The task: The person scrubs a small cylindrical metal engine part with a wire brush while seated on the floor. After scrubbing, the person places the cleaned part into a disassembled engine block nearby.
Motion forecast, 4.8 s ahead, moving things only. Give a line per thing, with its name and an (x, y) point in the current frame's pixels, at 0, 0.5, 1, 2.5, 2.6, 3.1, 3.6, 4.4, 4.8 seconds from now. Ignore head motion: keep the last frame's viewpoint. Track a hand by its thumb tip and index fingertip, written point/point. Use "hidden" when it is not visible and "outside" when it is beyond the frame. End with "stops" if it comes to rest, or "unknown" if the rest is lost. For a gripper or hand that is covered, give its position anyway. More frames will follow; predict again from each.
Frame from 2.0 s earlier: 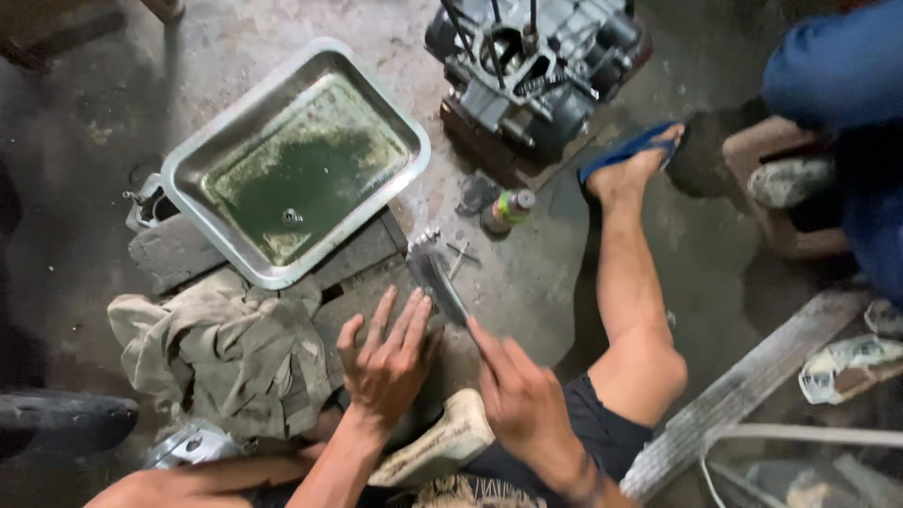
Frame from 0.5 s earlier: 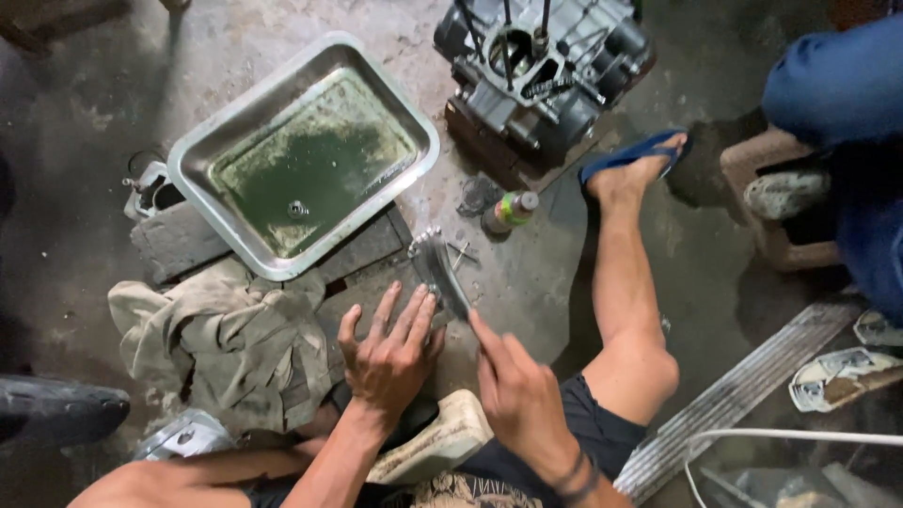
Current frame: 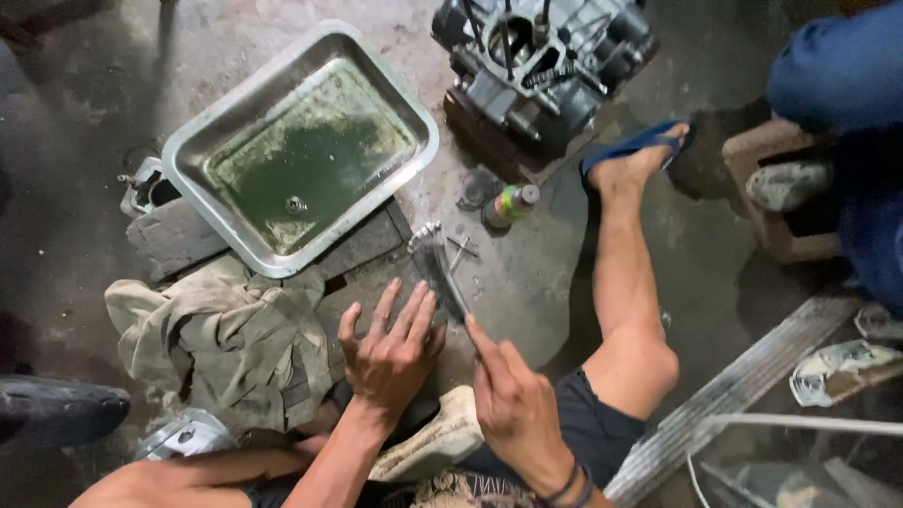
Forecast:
wire brush with red handle: (459, 309) (444, 272) (448, 275) (455, 295) (457, 290) (459, 297) (505, 312) (474, 314) (467, 290)
left hand: (447, 317)/(433, 294) (445, 317)/(433, 294) (446, 316)/(433, 294) (442, 317)/(434, 297) (442, 317)/(434, 296) (443, 319)/(434, 296) (444, 317)/(433, 294) (432, 317)/(433, 295) (425, 319)/(432, 298)
right hand: (479, 354)/(470, 307) (465, 328)/(456, 283) (466, 332)/(461, 286) (463, 346)/(464, 298) (463, 343)/(466, 297) (461, 348)/(469, 305) (508, 358)/(514, 316) (489, 355)/(486, 317) (482, 334)/(478, 300)

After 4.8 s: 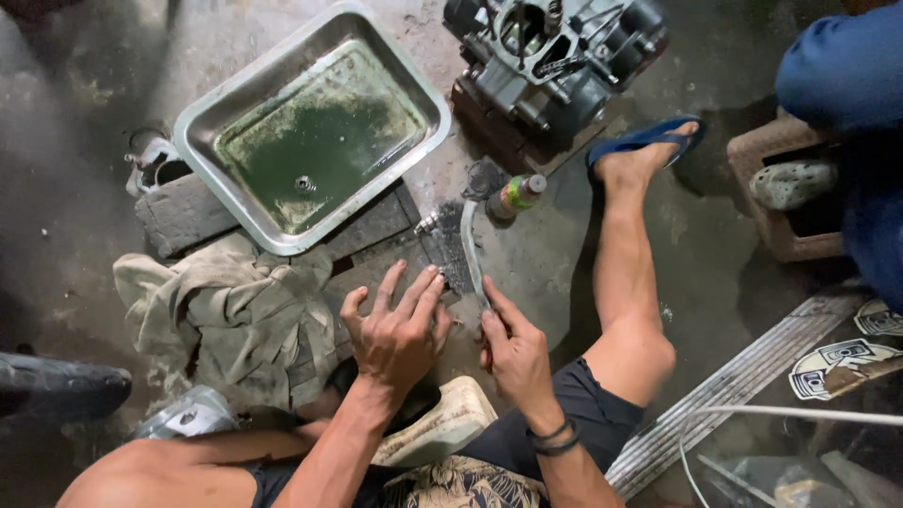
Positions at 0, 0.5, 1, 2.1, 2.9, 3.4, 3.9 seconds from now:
wire brush with red handle: (476, 277) (475, 289) (474, 286) (534, 295) (501, 306) (483, 301) (489, 304)
left hand: (433, 303)/(441, 283) (438, 303)/(441, 281) (440, 302)/(441, 281) (453, 283)/(440, 279) (441, 280)/(437, 276) stops
right hand: (490, 320)/(485, 287) (488, 330)/(485, 294) (489, 330)/(488, 295) (539, 337)/(545, 301) (510, 348)/(511, 312) (499, 347)/(497, 309) (508, 343)/(501, 307)

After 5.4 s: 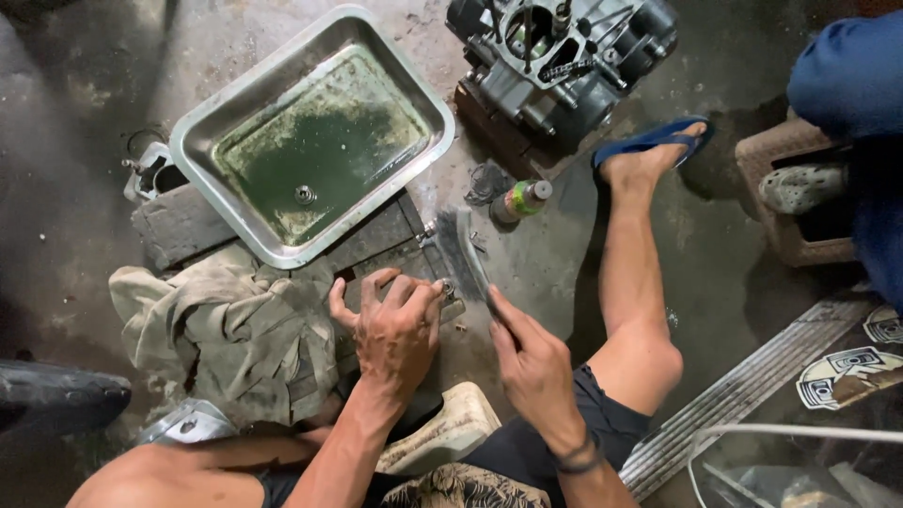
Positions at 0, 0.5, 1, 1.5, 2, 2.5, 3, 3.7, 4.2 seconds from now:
wire brush with red handle: (480, 282) (503, 300) (484, 300) (477, 277) (478, 298) (466, 268) (466, 283) (470, 280) (465, 267)
right hand: (496, 330)/(495, 291) (515, 352)/(514, 313) (505, 341)/(502, 301) (487, 324)/(483, 282) (494, 342)/(488, 298) (485, 319)/(478, 277) (484, 331)/(479, 290) (480, 326)/(479, 284) (475, 321)/(476, 278)

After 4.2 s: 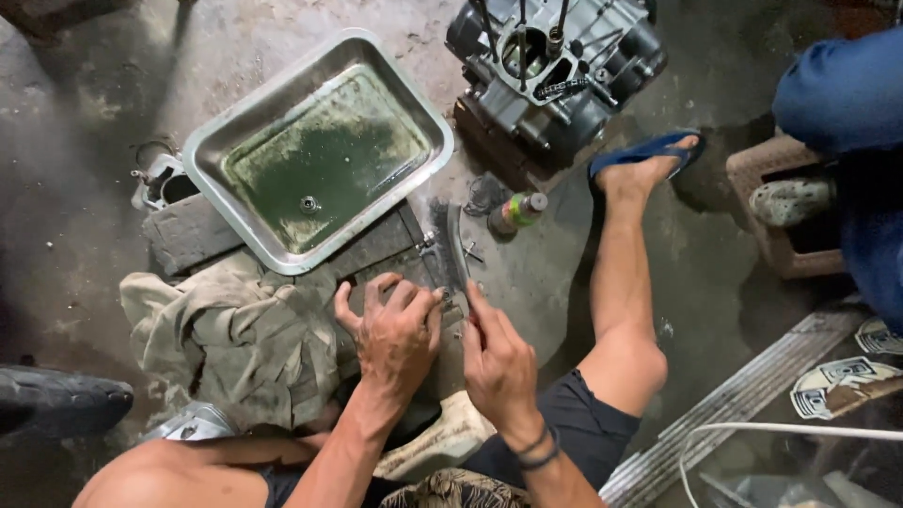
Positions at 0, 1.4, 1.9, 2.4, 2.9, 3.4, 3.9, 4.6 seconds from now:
wire brush with red handle: (461, 277) (465, 288) (573, 300) (497, 317) (403, 293) stops
small cylindrical metal part: (442, 294) (444, 295) (443, 295) (459, 317) (418, 349) (413, 351) (426, 361) (482, 357)
left hand: (436, 298)/(429, 314) (440, 304)/(434, 309) (452, 307)/(435, 301) (456, 334)/(456, 314) (404, 349)/(426, 344) (401, 348)/(425, 351) (408, 359)/(425, 347) (435, 353)/(453, 357)
right hand: (470, 330)/(471, 287) (473, 338)/(475, 297) (556, 347)/(578, 312) (489, 371)/(506, 344) (413, 367)/(428, 344) (483, 351)/(486, 321) (441, 402)/(435, 382) (497, 362)/(492, 352)

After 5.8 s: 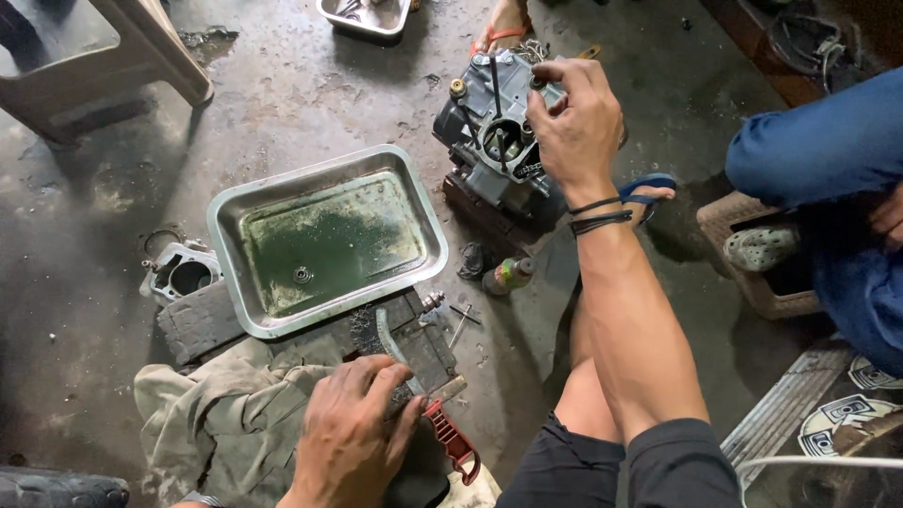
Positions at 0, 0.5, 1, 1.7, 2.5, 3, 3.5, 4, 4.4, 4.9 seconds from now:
small cylindrical metal part: (499, 134) (499, 134) (499, 134) (500, 133) (500, 132) (581, 104) (552, 302) (444, 419) (422, 401) (399, 382)
left hand: (421, 399)/(404, 376) (426, 401)/(408, 378) (428, 404)/(408, 379) (432, 408)/(412, 382) (430, 412)/(411, 385) (433, 416)/(414, 390) (440, 436)/(423, 406) (455, 430)/(451, 415) (436, 422)/(444, 405) (404, 397)/(394, 364)
right hand: (537, 91)/(538, 73) (534, 93)/(536, 74) (532, 88)/(536, 72) (499, 140)/(500, 124) (494, 138)/(497, 123) (591, 110)/(594, 100) (555, 310)/(560, 297) (450, 428)/(458, 424) (501, 338)/(493, 334) (558, 133)/(566, 136)

